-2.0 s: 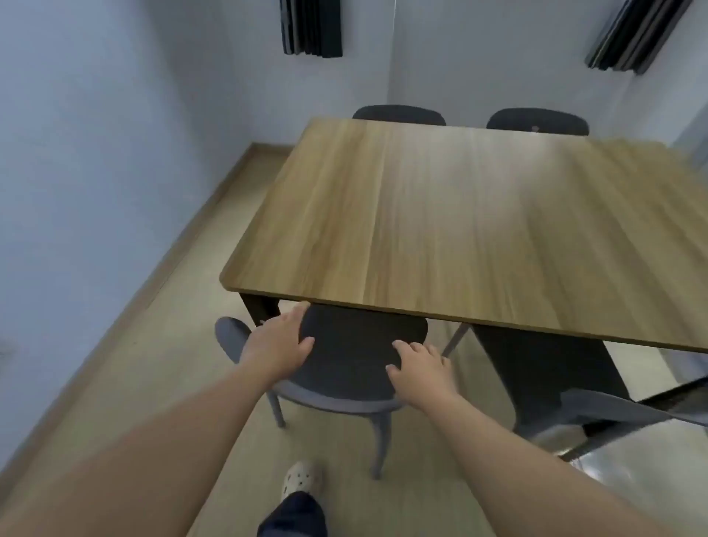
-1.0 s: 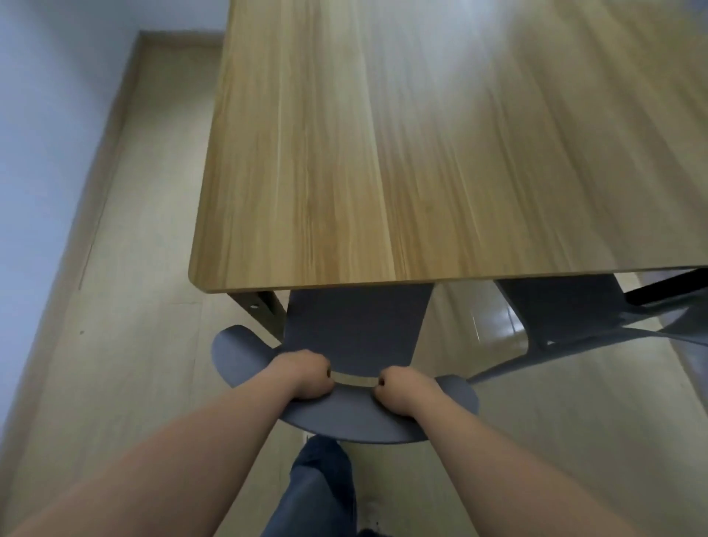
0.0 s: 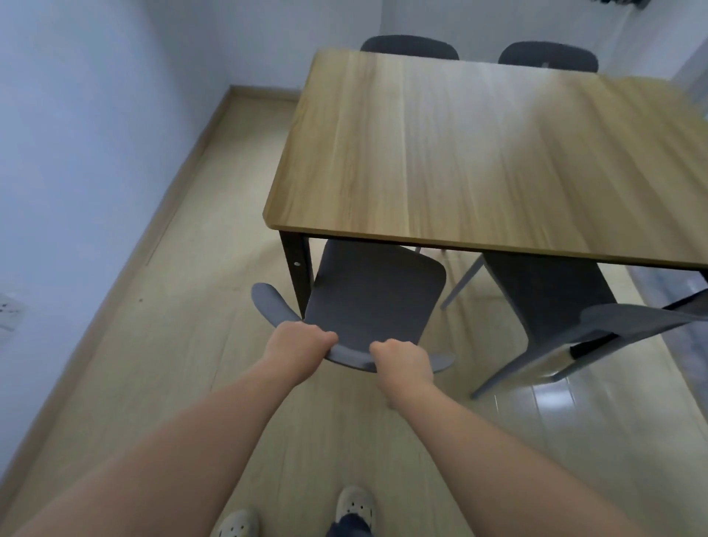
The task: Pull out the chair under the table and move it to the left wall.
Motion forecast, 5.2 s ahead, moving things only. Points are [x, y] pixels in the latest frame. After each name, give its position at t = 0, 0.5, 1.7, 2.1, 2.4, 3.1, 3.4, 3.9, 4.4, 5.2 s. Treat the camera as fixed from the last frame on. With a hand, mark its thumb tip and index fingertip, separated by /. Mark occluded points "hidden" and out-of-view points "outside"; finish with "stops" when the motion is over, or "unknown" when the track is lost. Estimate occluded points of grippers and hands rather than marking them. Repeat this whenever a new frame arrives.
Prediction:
gray plastic chair: [363, 316] [276, 362] outside outside outside outside outside outside outside [153, 355]
left hand: [310, 345]/[317, 341] [206, 375]/[221, 378] outside outside outside outside outside outside outside outside
right hand: [389, 359]/[380, 351] [282, 432]/[278, 425] outside outside outside outside outside outside outside outside

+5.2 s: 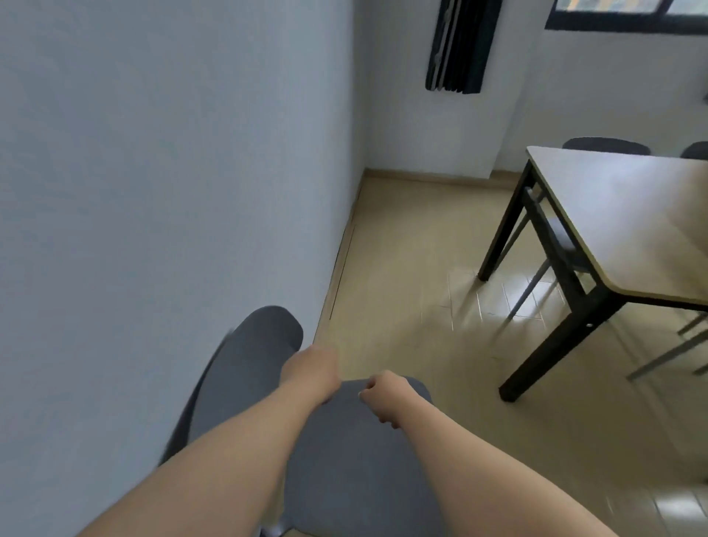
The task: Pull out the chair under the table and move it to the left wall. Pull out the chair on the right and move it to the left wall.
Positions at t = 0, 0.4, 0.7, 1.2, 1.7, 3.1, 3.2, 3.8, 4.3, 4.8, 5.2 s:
gray plastic chair: [677, 352] [677, 352] [677, 352] [677, 352] outside outside outside outside outside outside outside
left hand: [321, 367]/[326, 366] [590, 438]/[573, 437] outside outside outside outside outside outside outside outside outside
right hand: [367, 391]/[361, 400] [640, 461]/[638, 476] outside outside outside outside outside outside outside outside outside

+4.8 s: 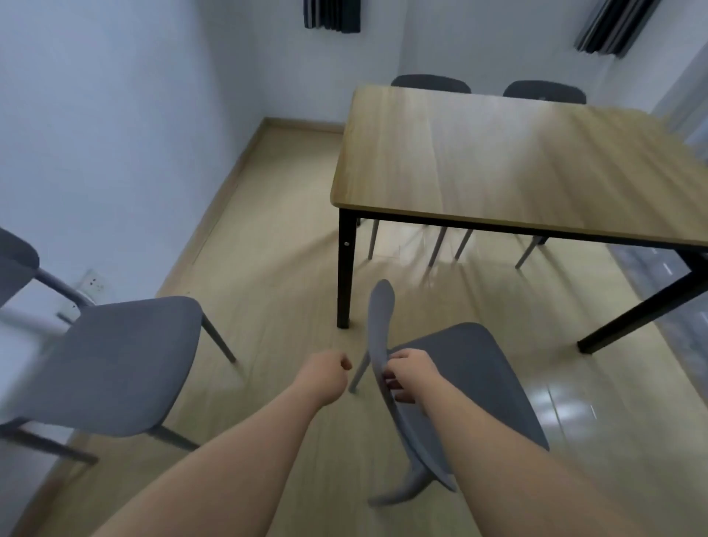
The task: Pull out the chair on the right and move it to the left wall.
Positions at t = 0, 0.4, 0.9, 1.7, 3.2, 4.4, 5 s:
gray plastic chair: [448, 393] [449, 395] [405, 360] [254, 271] [174, 195] [109, 193] [98, 193]
left hand: [338, 366]/[349, 368] [370, 361]/[364, 360] [322, 309]/[317, 310] [246, 207]/[242, 211] [139, 152]/[138, 158] [35, 161]/[35, 168] [22, 160]/[18, 166]
right hand: [389, 373]/[380, 368] [432, 366]/[431, 368] [411, 333]/[408, 333] [278, 251]/[277, 250] [213, 181]/[209, 182] [138, 181]/[134, 182] [112, 170]/[106, 171]

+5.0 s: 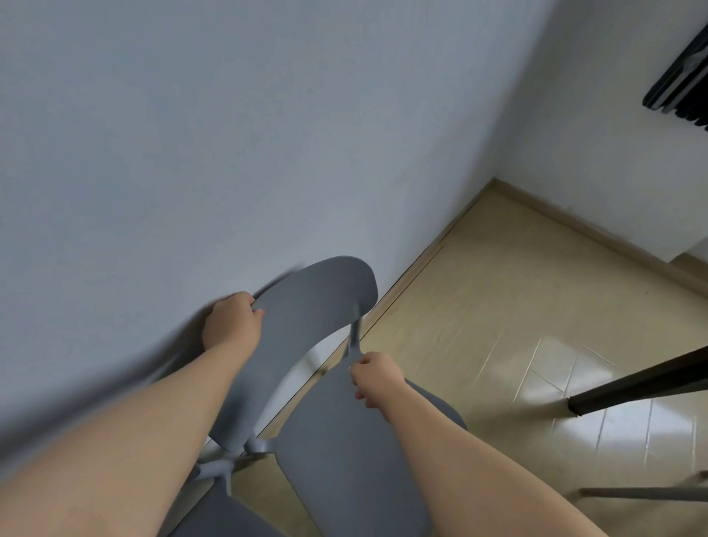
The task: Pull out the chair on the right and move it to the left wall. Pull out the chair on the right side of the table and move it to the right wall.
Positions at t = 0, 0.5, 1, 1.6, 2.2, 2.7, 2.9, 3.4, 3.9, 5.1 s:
gray plastic chair: [326, 426] [327, 425] [366, 407] stops
gray plastic chair: [653, 494] [653, 494] [653, 494] [653, 494] [653, 494] [653, 494] [653, 494] [653, 494] outside outside
left hand: [254, 305]/[245, 304] [248, 313]/[245, 304] [517, 356]/[514, 365] outside outside outside outside outside outside outside
right hand: [361, 373]/[352, 376] [390, 384]/[382, 387] [576, 396]/[566, 397] outside outside outside outside outside outside outside

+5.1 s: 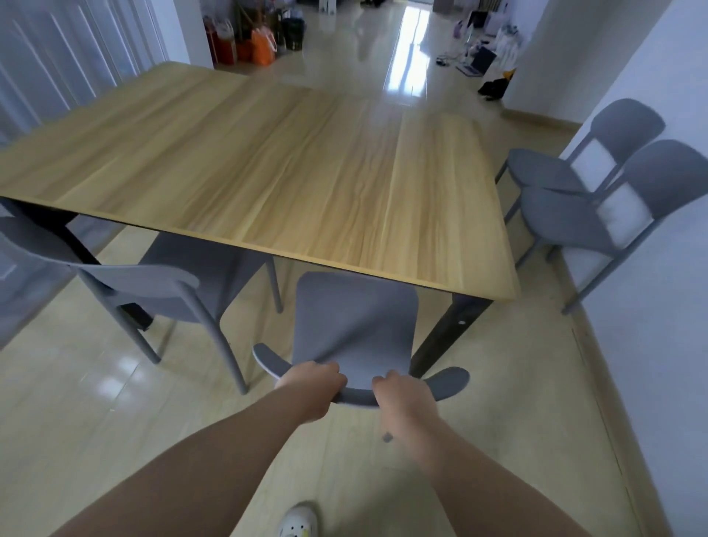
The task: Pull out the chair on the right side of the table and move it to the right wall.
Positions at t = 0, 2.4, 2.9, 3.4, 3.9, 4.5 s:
gray plastic chair: [356, 343] [543, 483] [583, 490] [633, 468] [698, 417] [673, 328]
left hand: [320, 383]/[328, 385] outside outside outside outside outside
right hand: [387, 405]/[381, 385] outside outside outside outside outside

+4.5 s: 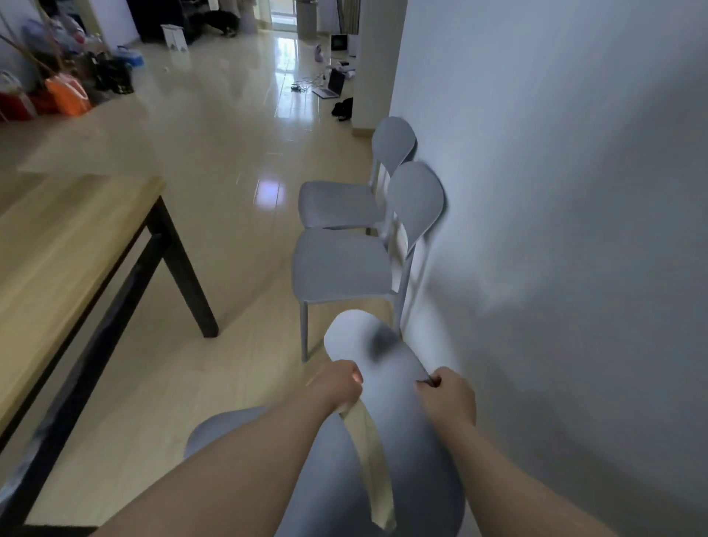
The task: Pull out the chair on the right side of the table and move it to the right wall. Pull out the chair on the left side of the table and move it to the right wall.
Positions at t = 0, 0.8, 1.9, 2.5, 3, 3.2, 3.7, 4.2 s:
gray plastic chair: [337, 465] [377, 384] [389, 395] [389, 395] [389, 395] hidden hidden hidden
left hand: [349, 381]/[359, 376] [392, 309]/[393, 314] [413, 320]/[417, 327] [232, 400]/[246, 395] outside unknown
right hand: [425, 383]/[432, 394] [476, 320]/[485, 325] [468, 323]/[470, 322] [307, 382]/[308, 396] outside unknown

